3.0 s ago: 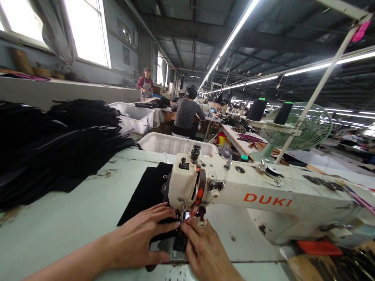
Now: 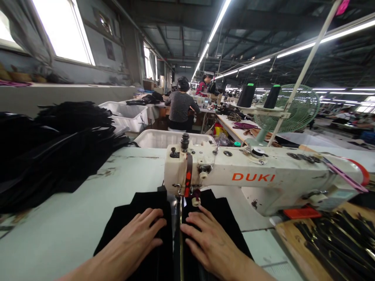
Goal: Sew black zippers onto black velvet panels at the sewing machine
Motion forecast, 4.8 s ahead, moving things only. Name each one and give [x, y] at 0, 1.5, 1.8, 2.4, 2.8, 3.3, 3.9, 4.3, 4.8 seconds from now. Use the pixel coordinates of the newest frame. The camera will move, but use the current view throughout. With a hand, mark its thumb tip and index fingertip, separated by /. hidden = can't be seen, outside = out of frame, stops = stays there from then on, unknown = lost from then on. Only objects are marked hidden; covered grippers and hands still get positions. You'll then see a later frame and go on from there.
black velvet panel with leather patch and ring: [216, 230] [225, 245] [227, 254] [227, 254] [222, 242] [216, 232] [210, 226] [209, 223] [209, 222]
plain black velvet panel: [138, 233] [132, 250] [124, 261] [140, 253] [144, 243] [144, 235] [142, 229] [142, 227] [143, 226]
black zipper with gold teeth: [180, 238] [184, 244] [185, 240] [183, 238] [183, 235] [181, 236] [179, 232] [179, 229] [179, 228]
left hand: [160, 236]/[170, 228] [157, 211]/[158, 218] [159, 213]/[158, 220] [175, 214]/[176, 222] [172, 230]/[184, 228] [173, 252]/[184, 227] [166, 248]/[183, 221] [164, 247]/[182, 223] [168, 245]/[182, 220]
right hand: [187, 243]/[178, 231] [171, 249]/[171, 228] [166, 248]/[159, 251] [169, 268]/[171, 243] [177, 280]/[176, 251] [186, 229]/[178, 217] [183, 225]/[178, 213] [182, 228]/[178, 221] [184, 226]/[179, 221]

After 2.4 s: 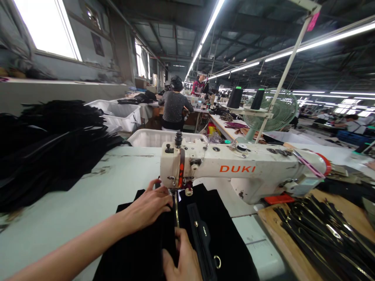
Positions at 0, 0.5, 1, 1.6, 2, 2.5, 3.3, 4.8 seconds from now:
black velvet panel with leather patch and ring: [214, 234] [211, 227] [206, 217] [200, 213] [200, 210] [200, 209] [200, 210] [208, 235]
plain black velvet panel: [138, 240] [141, 232] [141, 224] [139, 220] [139, 218] [140, 217] [140, 215] [135, 245]
black zipper with gold teeth: [178, 226] [177, 225] [176, 224] [173, 221] [173, 218] [173, 217] [173, 217] [176, 232]
left hand: [170, 205]/[170, 212] [167, 220]/[178, 218] [168, 238]/[177, 216] [161, 235]/[176, 211] [159, 235]/[176, 213] [163, 233]/[176, 210] [170, 237]/[178, 208] [170, 239]/[176, 214]
right hand: [165, 253]/[166, 232] [171, 264]/[171, 239] [180, 219]/[173, 208] [177, 215]/[172, 205] [176, 216]/[172, 211] [177, 215]/[173, 211] [177, 217]/[172, 211] [181, 221]/[174, 209]

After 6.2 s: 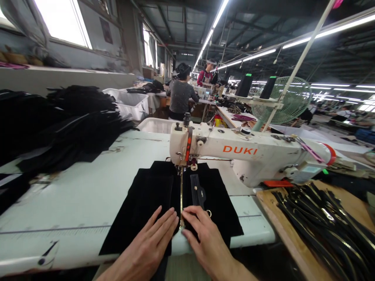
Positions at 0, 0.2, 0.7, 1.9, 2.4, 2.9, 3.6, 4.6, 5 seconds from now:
black velvet panel with leather patch and ring: [210, 201] [210, 201] [209, 201] [207, 202] [205, 190] [204, 180] [204, 176] [206, 175] [205, 171]
plain black velvet panel: [145, 206] [144, 206] [144, 206] [144, 207] hidden hidden [153, 168] stops
black zipper with gold teeth: [182, 199] [181, 199] [181, 199] [180, 198] [180, 186] [180, 177] stops
left hand: [153, 240]/[182, 223] [154, 239]/[182, 222] [153, 240]/[182, 224] [160, 244]/[182, 229] unknown
right hand: [186, 230]/[178, 217] [186, 230]/[176, 222] [183, 225]/[176, 229] [181, 226]/[177, 220] unknown

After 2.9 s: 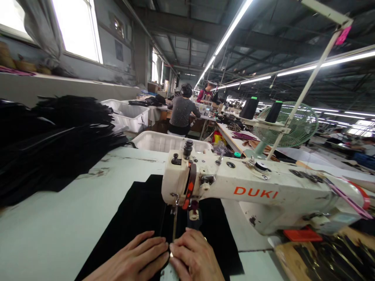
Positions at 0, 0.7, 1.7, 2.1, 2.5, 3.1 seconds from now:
black velvet panel with leather patch and ring: [207, 230] [206, 218] [209, 216] [207, 208] stops
black zipper with gold teeth: [175, 222] [176, 212] [176, 214] [176, 213] [175, 212] [173, 212]
right hand: [170, 254]/[168, 255] [180, 228]/[176, 214] [177, 218]/[177, 211] [182, 206]/[178, 205] [185, 224]/[181, 217] [176, 222]/[175, 229]

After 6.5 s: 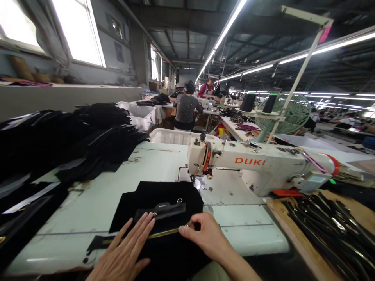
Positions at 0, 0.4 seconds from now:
black velvet panel with leather patch and ring: [159, 206] [167, 211]
plain black velvet panel: [164, 258] [160, 268]
black zipper with gold teeth: [155, 235] [152, 242]
left hand: [148, 251]/[156, 224] [178, 246]/[186, 226]
right hand: [176, 233]/[187, 240] [188, 245]/[190, 247]

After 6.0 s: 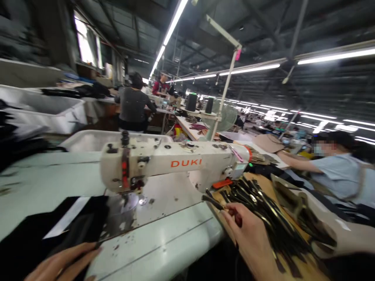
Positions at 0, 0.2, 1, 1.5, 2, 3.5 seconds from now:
black zipper with gold teeth: [226, 212] [153, 238] [124, 236] [128, 232] [124, 235] [122, 231]
black velvet panel with white strip: hidden outside [47, 262] [83, 249] [70, 242] [69, 239]
right hand: [223, 210]/[224, 211] [156, 240]/[151, 237] [132, 233]/[119, 224] [123, 250]/[118, 236] [119, 249]/[118, 231] [124, 226]/[122, 213]

